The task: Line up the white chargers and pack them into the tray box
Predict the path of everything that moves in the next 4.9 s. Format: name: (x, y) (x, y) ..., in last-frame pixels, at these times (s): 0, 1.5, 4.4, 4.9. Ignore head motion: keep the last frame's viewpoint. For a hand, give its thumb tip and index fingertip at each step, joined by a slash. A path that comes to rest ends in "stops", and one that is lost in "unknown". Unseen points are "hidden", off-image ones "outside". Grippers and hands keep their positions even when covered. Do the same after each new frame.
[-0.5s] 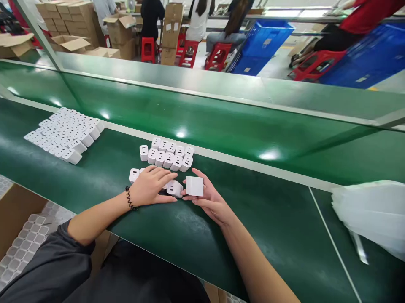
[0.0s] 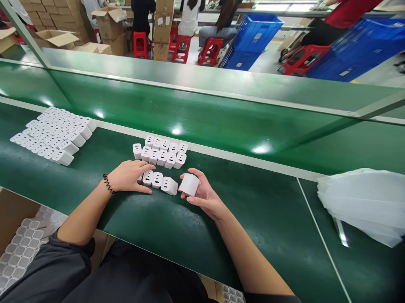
white charger: (189, 184) (182, 189) hidden (182, 171)
row of white chargers: (154, 179) (159, 183) hidden (159, 166)
row of white chargers: hidden hidden outside (251, 271)
left hand: (152, 191)/(154, 168) (159, 195)/(161, 170) outside (232, 281)/(244, 242)
right hand: (186, 195)/(187, 172) (171, 191)/(173, 174) outside (257, 282)/(223, 231)

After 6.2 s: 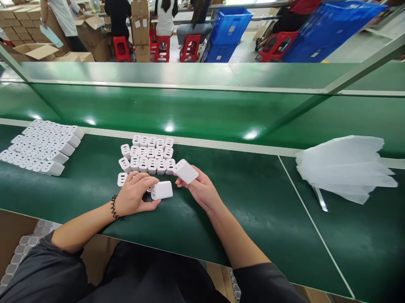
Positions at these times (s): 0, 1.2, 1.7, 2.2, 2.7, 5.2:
row of white chargers: (139, 181) (150, 184) (147, 176) stops
white charger: (162, 190) (158, 185) (155, 177) stops
white charger: (186, 172) (168, 187) (165, 181) (165, 178) stops
left hand: (158, 196)/(161, 182) (149, 195)/(154, 175) (147, 185)/(149, 165) (117, 167)/(131, 149) (103, 141)/(122, 134) unknown
right hand: (181, 174)/(179, 171) (170, 197)/(165, 175) (167, 190)/(164, 175) (173, 184)/(170, 175) (164, 191)/(169, 165) (227, 227)/(224, 228)

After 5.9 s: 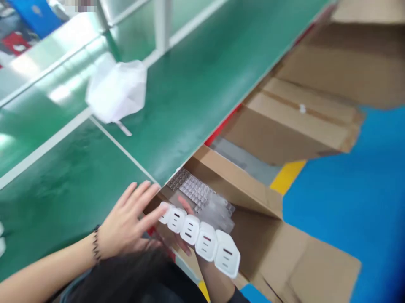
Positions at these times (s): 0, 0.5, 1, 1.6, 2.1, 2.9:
white charger: hidden hidden hidden hidden (0, 276) outside
left hand: (166, 270)/(171, 225) outside outside outside outside outside

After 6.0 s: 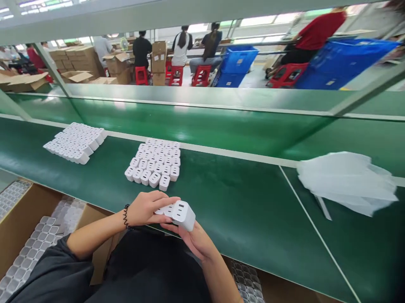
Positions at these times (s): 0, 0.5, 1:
row of white chargers: (175, 211) (144, 192) (143, 188)
left hand: (171, 220)/(178, 199) (149, 202)/(156, 188) (143, 198)/(145, 180)
right hand: (179, 215)/(170, 203) (176, 201)/(184, 185) (170, 203)/(177, 190)

